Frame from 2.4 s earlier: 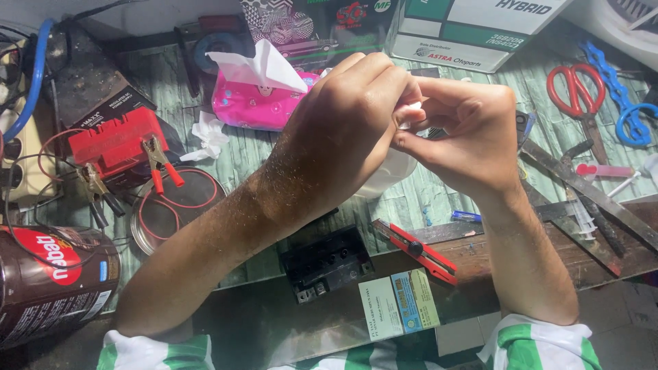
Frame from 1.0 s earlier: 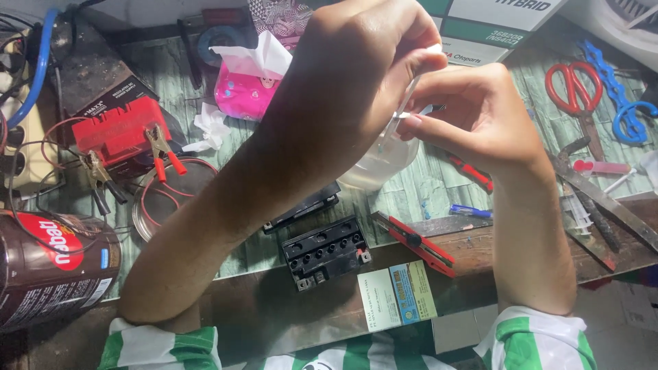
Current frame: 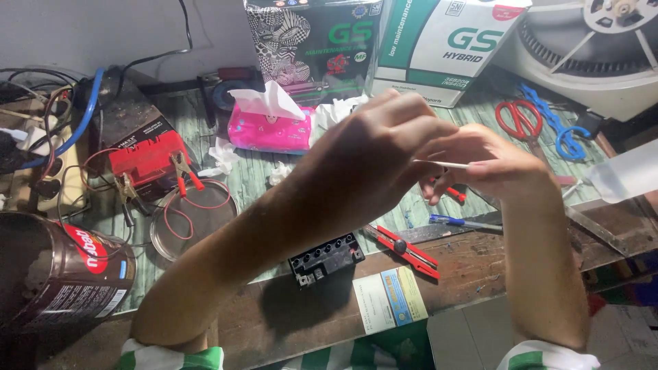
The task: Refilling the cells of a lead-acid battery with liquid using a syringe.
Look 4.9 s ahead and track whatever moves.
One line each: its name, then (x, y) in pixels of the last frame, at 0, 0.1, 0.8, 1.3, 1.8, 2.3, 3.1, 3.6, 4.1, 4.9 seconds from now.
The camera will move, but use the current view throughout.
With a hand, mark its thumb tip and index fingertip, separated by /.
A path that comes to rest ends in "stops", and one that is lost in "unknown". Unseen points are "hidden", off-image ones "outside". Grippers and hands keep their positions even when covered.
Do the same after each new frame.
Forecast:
thin syringe with white plunger: (427, 162) (457, 160) (486, 179) (392, 237) (374, 234) (345, 233) (313, 231) (321, 229) stops
left hand: (439, 159)/(444, 148) (394, 166)/(395, 134) (303, 277)/(281, 236) (320, 284)/(295, 237) (315, 276)/(295, 237) (312, 274)/(294, 238) (312, 276)/(294, 239) (313, 280)/(294, 239) (313, 279)/(295, 239) (316, 284)/(295, 239)
right hand: (473, 171)/(415, 165) (548, 174)/(442, 153) (601, 204)/(501, 173) (450, 223)/(394, 231) (403, 205)/(381, 236) (360, 198)/(353, 241) (320, 214)/(319, 246) (348, 214)/(327, 235) (340, 211)/(328, 237) (344, 218)/(329, 240)

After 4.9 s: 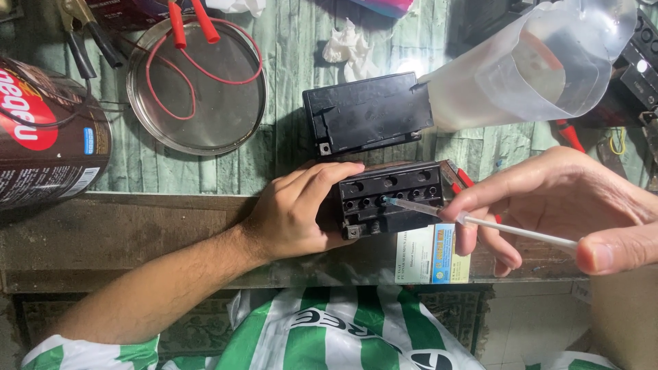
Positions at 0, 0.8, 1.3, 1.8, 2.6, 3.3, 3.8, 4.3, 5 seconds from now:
thin syringe with white plunger: (463, 218) (519, 230) (501, 223) (515, 229) (492, 226) (453, 217) (454, 216) (453, 215) (506, 230)
right hand: (577, 256)/(443, 216) outside/(502, 224) (657, 200)/(485, 220) (639, 207)/(507, 228) (622, 198)/(483, 223) (561, 249)/(433, 217) (549, 249)/(437, 216) (537, 245)/(438, 220) (613, 205)/(492, 229)

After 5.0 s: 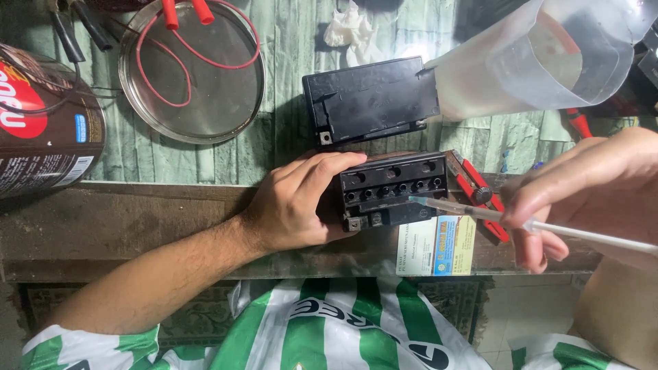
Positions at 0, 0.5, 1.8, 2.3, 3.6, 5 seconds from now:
thin syringe with white plunger: (519, 223) (507, 237) (426, 225) (417, 221) (498, 261) (560, 229)
left hand: (375, 234)/(359, 158) (351, 223)/(337, 149) (322, 175)/(328, 160) (323, 177)/(328, 162) (550, 237)/(529, 282) (613, 235)/(598, 226)
right hand: (646, 197)/(503, 221) (649, 309)/(493, 233) (484, 260)/(422, 226) (459, 253)/(427, 233) (527, 294)/(483, 250) (511, 214)/(516, 207)

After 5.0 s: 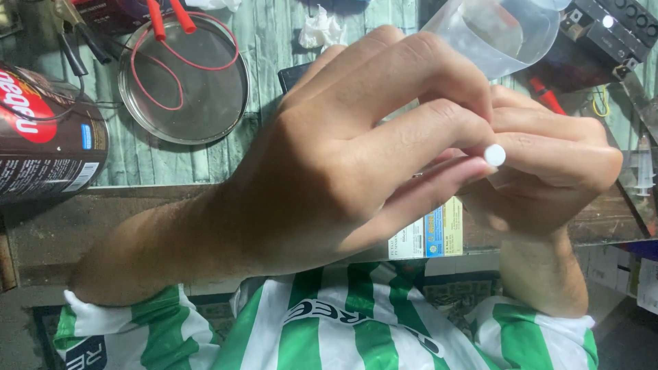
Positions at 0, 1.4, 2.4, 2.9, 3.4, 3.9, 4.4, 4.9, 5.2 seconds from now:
thin syringe with white plunger: (478, 160) (438, 148) (434, 155) (438, 160) (446, 170) (456, 169) (450, 163) (449, 161) (454, 171)
left hand: (488, 139)/(485, 139) (445, 128)/(428, 134) (450, 163)/(434, 155) (454, 166)/(441, 158) (462, 183)/(452, 168) (474, 182)/(468, 165) (466, 170)/(459, 155) (470, 171)/(461, 155) (477, 184)/(472, 165)
right hand: (447, 161)/(460, 160) (411, 147)/(416, 154) (407, 168)/(398, 153) (408, 170)/(397, 154) (415, 184)/(397, 161) (423, 174)/(420, 160) (421, 169)/(418, 149) (419, 168)/(420, 163) (427, 180)/(417, 161)

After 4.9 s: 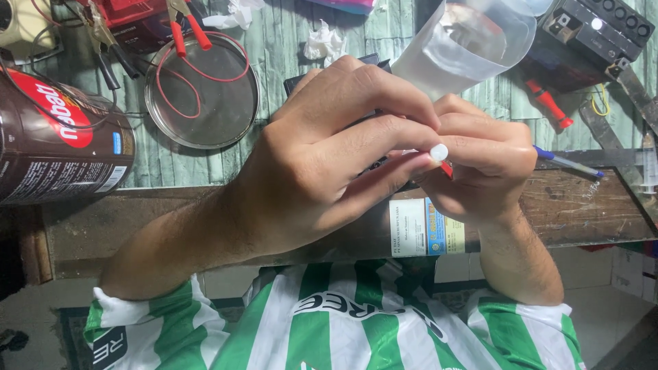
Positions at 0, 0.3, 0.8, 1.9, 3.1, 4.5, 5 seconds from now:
thin syringe with white plunger: (429, 153) (432, 161) (441, 159) (456, 170) (433, 149) stops
left hand: (435, 156)/(431, 144) (438, 165)/(437, 152) (443, 158)/(446, 145) (449, 158)/(458, 157) (444, 145)/(460, 152) (442, 141)/(466, 147) (441, 137)/(461, 144)
right hand: (408, 162)/(411, 159) (413, 171)/(407, 157) (417, 159)/(421, 148) (430, 170)/(429, 158) (447, 131)/(426, 144) (448, 131)/(429, 138) (440, 129)/(423, 142)

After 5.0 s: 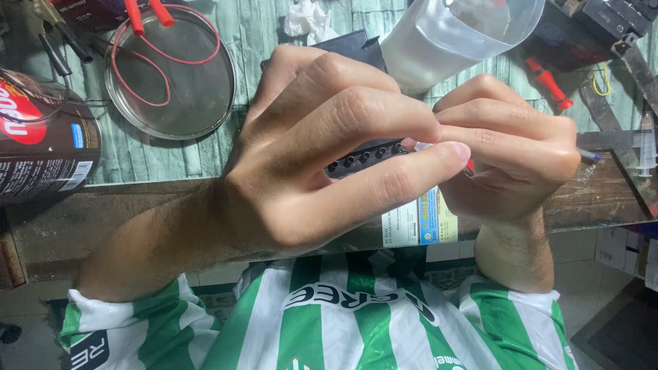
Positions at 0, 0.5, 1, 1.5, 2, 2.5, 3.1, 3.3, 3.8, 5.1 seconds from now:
thin syringe with white plunger: (426, 147) (454, 160) (425, 158) (419, 162) (389, 148) (395, 150) (403, 152) (414, 148) (405, 144) (386, 145)
left hand: (435, 140)/(459, 147) (457, 153)/(469, 120) (437, 154)/(459, 165) (427, 161)/(460, 160) (414, 151)/(436, 146) (408, 159)/(427, 147) (420, 147)/(432, 154) (432, 145)/(446, 148) (418, 141)/(437, 143) (371, 144)/(420, 148)
right hand: (434, 121)/(415, 135) (428, 152)/(433, 146) (427, 138)/(410, 144) (397, 151)/(403, 157) (386, 168)/(388, 145) (389, 147)/(414, 164) (399, 150)/(404, 156) (413, 163)/(409, 148) (406, 147)/(409, 147) (377, 157)/(374, 141)

